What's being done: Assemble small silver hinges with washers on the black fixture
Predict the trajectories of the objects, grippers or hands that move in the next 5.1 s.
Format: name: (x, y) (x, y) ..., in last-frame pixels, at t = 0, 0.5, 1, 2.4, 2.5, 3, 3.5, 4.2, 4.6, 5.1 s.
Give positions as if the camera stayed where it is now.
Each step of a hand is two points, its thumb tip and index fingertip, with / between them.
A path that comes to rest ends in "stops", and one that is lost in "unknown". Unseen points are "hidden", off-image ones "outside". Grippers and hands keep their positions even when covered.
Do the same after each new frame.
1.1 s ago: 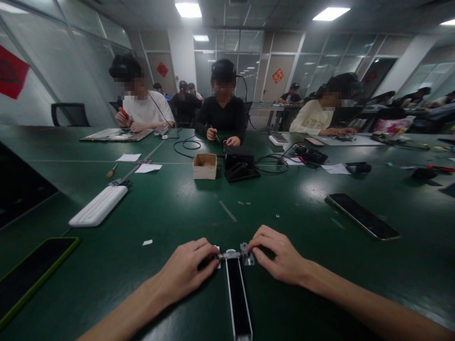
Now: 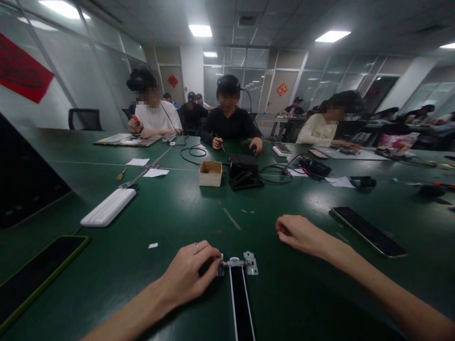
black fixture bar with silver edges: (241, 301) (240, 310) (239, 303) (242, 304) (242, 304) (241, 304) (241, 304) (241, 304) (242, 301) (239, 284)
left hand: (216, 258)/(222, 260) (232, 286)/(234, 289) (218, 269)/(227, 268) (217, 269)/(220, 266) (217, 269)/(221, 266) (217, 269)/(220, 266) (218, 270)/(220, 266) (219, 272)/(219, 266) (219, 268)/(221, 265) (223, 262)/(224, 264)
right hand: (280, 234)/(279, 236) (232, 290)/(232, 290) (239, 271)/(238, 271) (253, 264)/(249, 264) (253, 263)/(249, 264) (253, 264)/(249, 263) (253, 263)/(249, 262) (254, 260)/(250, 260) (255, 261)/(251, 260) (234, 328)/(234, 316)

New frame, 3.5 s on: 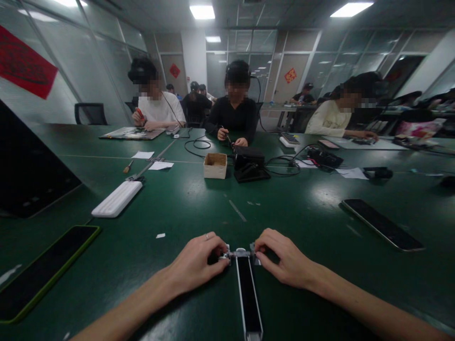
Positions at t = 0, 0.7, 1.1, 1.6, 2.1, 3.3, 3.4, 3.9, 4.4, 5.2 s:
black fixture bar with silver edges: (248, 292) (248, 292) (249, 289) (245, 274) (272, 218) (321, 200) (322, 199) hidden hidden hidden
small silver hinge plate: (227, 254) (225, 254) (225, 251) (227, 252) (254, 210) (301, 181) stops
small silver hinge plate: (255, 254) (255, 255) (260, 253) (263, 252) (275, 203) hidden hidden hidden hidden hidden
right hand: (259, 253)/(255, 253) (260, 251)/(256, 251) (261, 252)/(257, 251) (241, 314)/(241, 303) (275, 229)/(264, 228) (306, 184)/(300, 180) (308, 184)/(301, 179) stops

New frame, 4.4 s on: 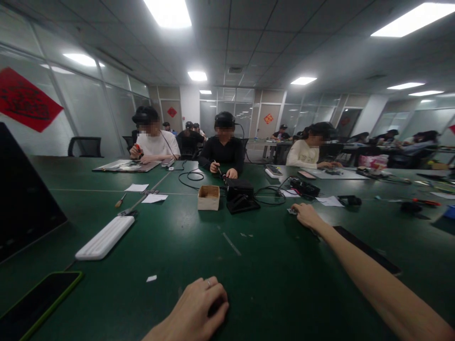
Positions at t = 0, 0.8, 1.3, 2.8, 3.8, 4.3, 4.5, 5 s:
right hand: (299, 212)/(292, 209) (299, 214)/(291, 208) (296, 214)/(291, 208) (300, 212)/(310, 210) (300, 213)/(308, 212) (300, 213)/(309, 213) (300, 212)/(311, 211) (301, 216)/(307, 216)

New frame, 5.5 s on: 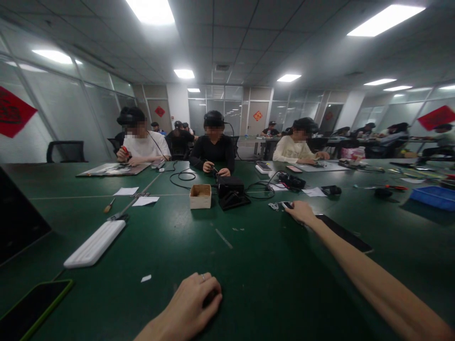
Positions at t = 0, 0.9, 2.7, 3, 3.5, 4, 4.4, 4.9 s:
black fixture bar with silver edges: (294, 212) (291, 212) hidden (296, 208) (292, 207) (280, 248) (235, 325) (231, 307)
left hand: (216, 296)/(219, 300) (216, 296)/(219, 300) (216, 296)/(219, 300) (216, 296)/(219, 300) (216, 297)/(219, 301) (217, 293)/(223, 286) (219, 290)/(230, 286) (218, 290)/(230, 286)

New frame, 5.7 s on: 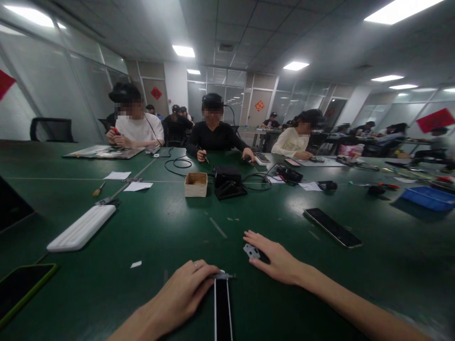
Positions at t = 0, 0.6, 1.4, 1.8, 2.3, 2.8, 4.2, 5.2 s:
black fixture bar with silver edges: (223, 310) (223, 313) (223, 307) (224, 301) (223, 298) (223, 298) (223, 306) (217, 291)
small silver hinge plate: (251, 252) (246, 264) stops
left hand: (209, 279)/(222, 276) (210, 279)/(222, 274) (212, 278)/(223, 274) (212, 277)/(223, 272) (213, 277)/(224, 272) (211, 277)/(223, 272) (204, 279)/(220, 273) (197, 287)/(214, 278)
right hand: (251, 260)/(243, 237) (339, 220)/(335, 213) (347, 225)/(343, 220) (347, 226)/(343, 222) (346, 227)/(341, 222) (346, 227)/(341, 222) (264, 245)/(260, 247) (271, 240)/(262, 239)

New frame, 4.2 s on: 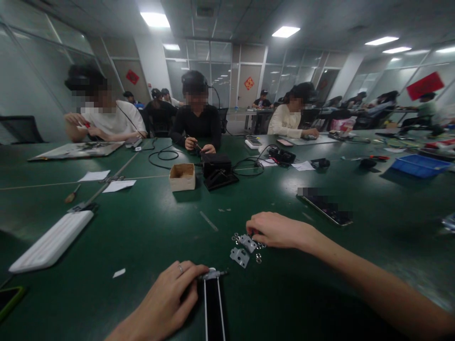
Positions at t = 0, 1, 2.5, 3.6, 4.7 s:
black fixture bar with silver edges: (214, 309) (209, 291) (207, 280) (209, 279) (203, 290)
left hand: (192, 283)/(210, 274) (186, 291)/(205, 278) (185, 284)/(198, 278) (191, 279)/(200, 277) (197, 282)/(204, 280)
right hand: (256, 237)/(252, 238) (264, 230)/(254, 229) (223, 275)/(212, 270) (221, 271)/(216, 271) unknown

